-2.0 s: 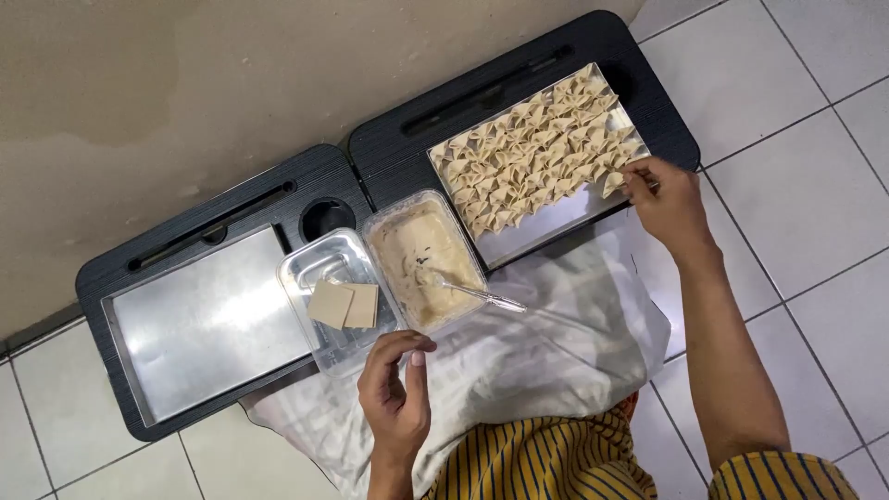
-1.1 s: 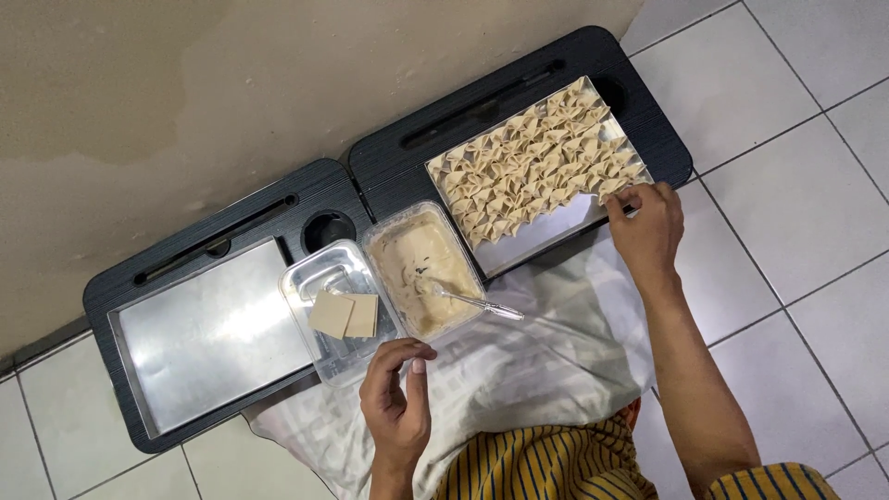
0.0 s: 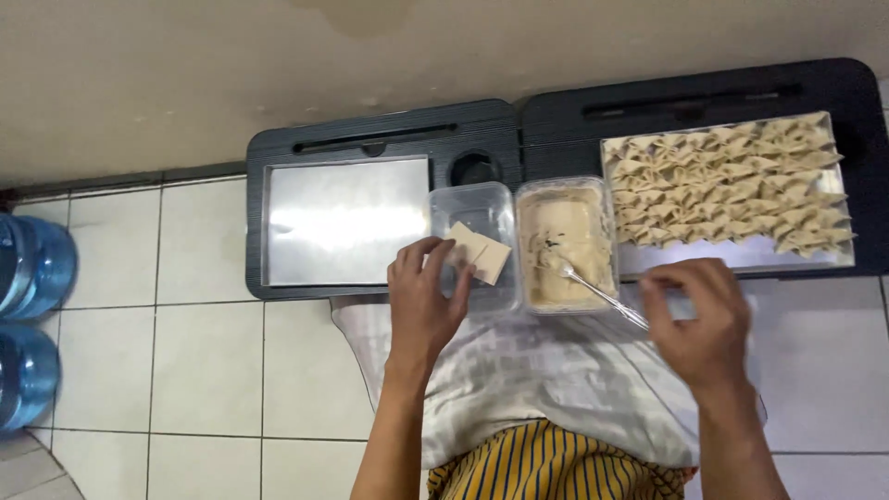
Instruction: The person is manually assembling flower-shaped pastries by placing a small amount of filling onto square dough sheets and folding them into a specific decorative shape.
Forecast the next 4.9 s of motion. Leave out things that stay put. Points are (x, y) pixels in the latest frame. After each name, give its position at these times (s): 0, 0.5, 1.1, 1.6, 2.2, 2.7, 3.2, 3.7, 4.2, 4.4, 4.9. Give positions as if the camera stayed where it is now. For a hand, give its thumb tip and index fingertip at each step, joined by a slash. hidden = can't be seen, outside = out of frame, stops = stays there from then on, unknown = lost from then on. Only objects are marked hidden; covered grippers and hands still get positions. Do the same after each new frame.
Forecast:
square dough sheet: (465, 244) (464, 241) (497, 268) (513, 279) (528, 285) (490, 282) (495, 275) stops
metal fork: (600, 292) (600, 292) (600, 292) (600, 292) (600, 292) (599, 288) (592, 280) (590, 260) stops
left hand: (470, 271)/(454, 243) (461, 258)/(462, 254) (463, 273)/(481, 276) (491, 282)/(505, 284) (509, 294)/(517, 285) (490, 270)/(500, 292) (493, 268)/(503, 282) (489, 265)/(501, 279) stops
right hand: (651, 285)/(652, 277) (495, 282)/(494, 263) (506, 267)/(501, 253) (534, 272)/(528, 270) (543, 273)/(539, 273) (576, 282)/(580, 257) (622, 304)/(609, 298) (606, 270)/(618, 268) (604, 270)/(615, 269) (599, 278)/(608, 266) (596, 258)/(607, 265)

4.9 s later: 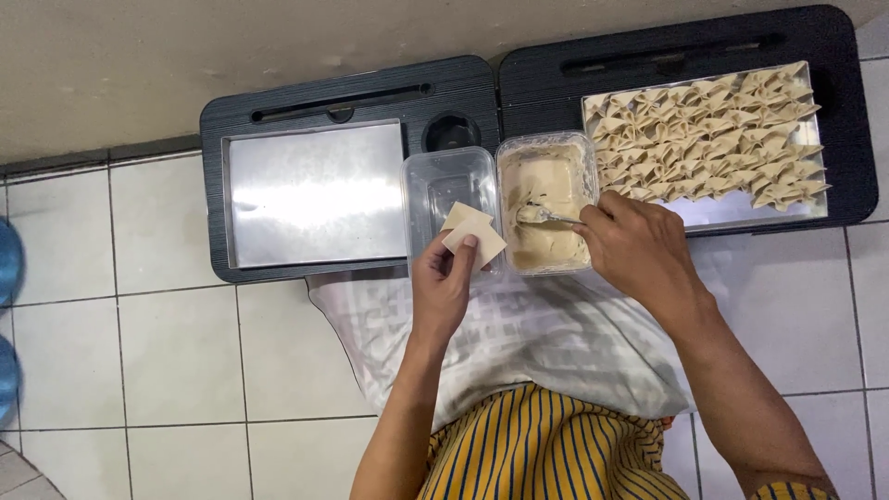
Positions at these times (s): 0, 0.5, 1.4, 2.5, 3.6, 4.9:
metal fork: (572, 222) (573, 224) (579, 222) (581, 211) (593, 212) (596, 213)
right hand: (582, 222)/(593, 228) (584, 219)/(598, 235) (603, 232)/(610, 230) (597, 213)/(601, 223) (601, 218)/(614, 219) (602, 222)/(599, 218)

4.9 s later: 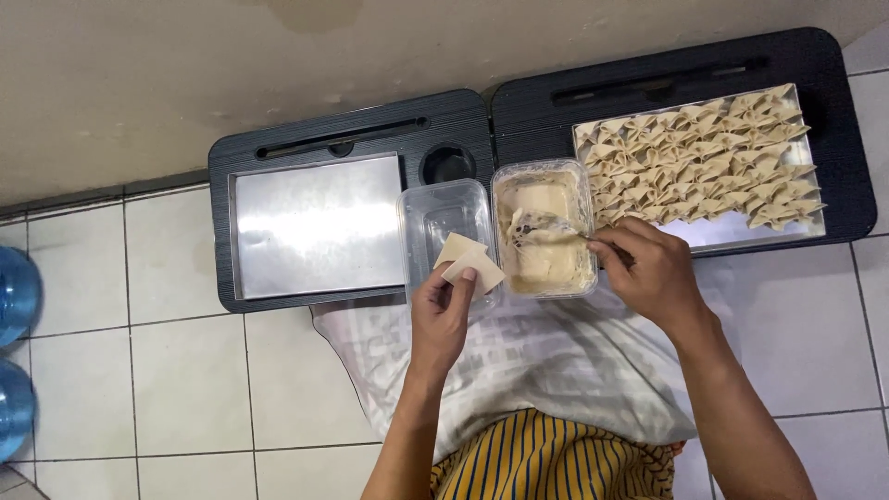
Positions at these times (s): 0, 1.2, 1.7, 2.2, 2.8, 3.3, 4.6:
metal fork: (578, 239) (580, 236) (576, 261) (570, 268) (563, 278) (566, 263) (557, 274)
right hand: (592, 243)/(590, 239) (595, 246)/(589, 240) (623, 281)/(589, 259) (620, 278)/(590, 260) (634, 291)/(579, 274) (634, 274)/(592, 256) (622, 285)/(580, 268)

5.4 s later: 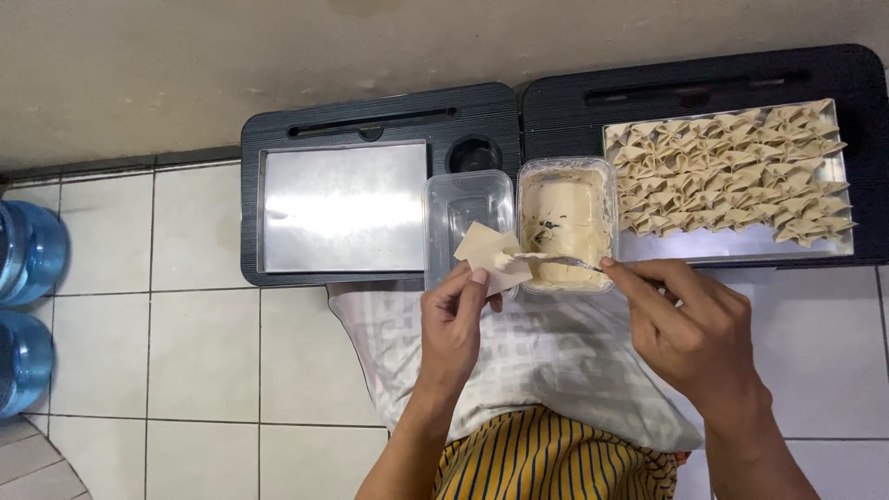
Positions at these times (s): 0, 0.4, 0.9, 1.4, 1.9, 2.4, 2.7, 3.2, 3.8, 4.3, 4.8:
left hand: (484, 276)/(506, 291) (475, 273)/(500, 292) (474, 271)/(497, 290) (476, 272)/(499, 273) (479, 275)/(502, 272) (478, 274)/(504, 275) (482, 279)/(497, 264) (471, 273)/(497, 269) stops
right hand: (652, 286)/(610, 262) (650, 296)/(605, 268) (648, 281)/(613, 268) (644, 296)/(600, 275) (649, 281)/(612, 263) (648, 288)/(609, 269) (648, 281)/(613, 268) (643, 293)/(600, 274) (647, 292)/(607, 268) (643, 303)/(599, 278) (641, 286)/(609, 268)

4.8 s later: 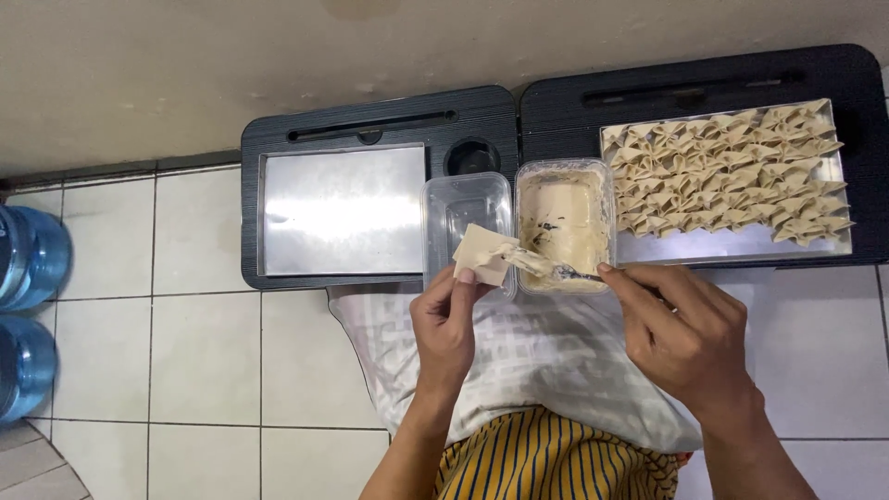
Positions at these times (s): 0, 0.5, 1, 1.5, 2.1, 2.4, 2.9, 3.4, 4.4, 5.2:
left hand: (470, 273)/(496, 276) (477, 278)/(497, 285) (472, 275)/(500, 286) (467, 277)/(494, 271) (475, 276)/(494, 283) (479, 278)/(486, 257) (465, 276)/(492, 266) (473, 274)/(499, 289) (461, 272)/(491, 292) (460, 275)/(488, 283)
right hand: (638, 287)/(607, 269) (637, 300)/(596, 280) (640, 290)/(599, 271) (632, 300)/(594, 280) (641, 291)/(606, 280) (638, 299)/(604, 285) (644, 299)/(600, 283) (651, 286)/(611, 269) (654, 300)/(606, 272) (639, 307)/(595, 282)

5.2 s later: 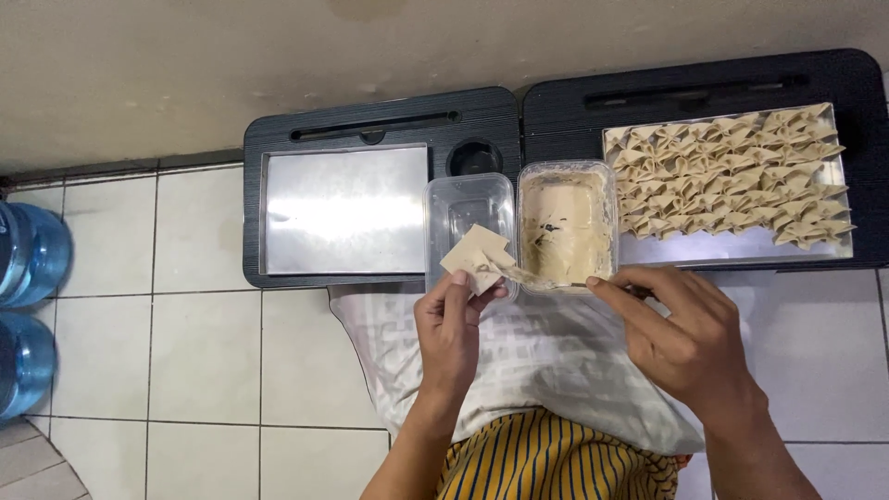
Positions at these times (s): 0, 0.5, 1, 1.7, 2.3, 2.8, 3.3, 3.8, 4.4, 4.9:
square dough sheet: (474, 261) (481, 265) (481, 262) (485, 260) (472, 254) (471, 254) (472, 253) (466, 259) (472, 274) (501, 299)
metal fork: (571, 285) (580, 266) (577, 278) (576, 281) (580, 274) (559, 271) (544, 264) (565, 246) (587, 256) (575, 266)
left hand: (461, 276)/(489, 285) (473, 284)/(498, 288) (463, 277)/(495, 283) (464, 272)/(499, 274) (453, 270)/(485, 270) (458, 270)/(489, 270) (459, 272)/(488, 261) (447, 271)/(477, 267) (449, 276)/(475, 276) (479, 282)/(498, 301)
right hand: (641, 309)/(597, 284) (650, 290)/(609, 270) (641, 298)/(603, 283) (647, 298)/(610, 283) (645, 288)/(614, 272) (632, 292)/(587, 270) (621, 279)/(578, 261) (643, 261)/(605, 245) (629, 273)/(608, 255) (566, 302)/(560, 279)

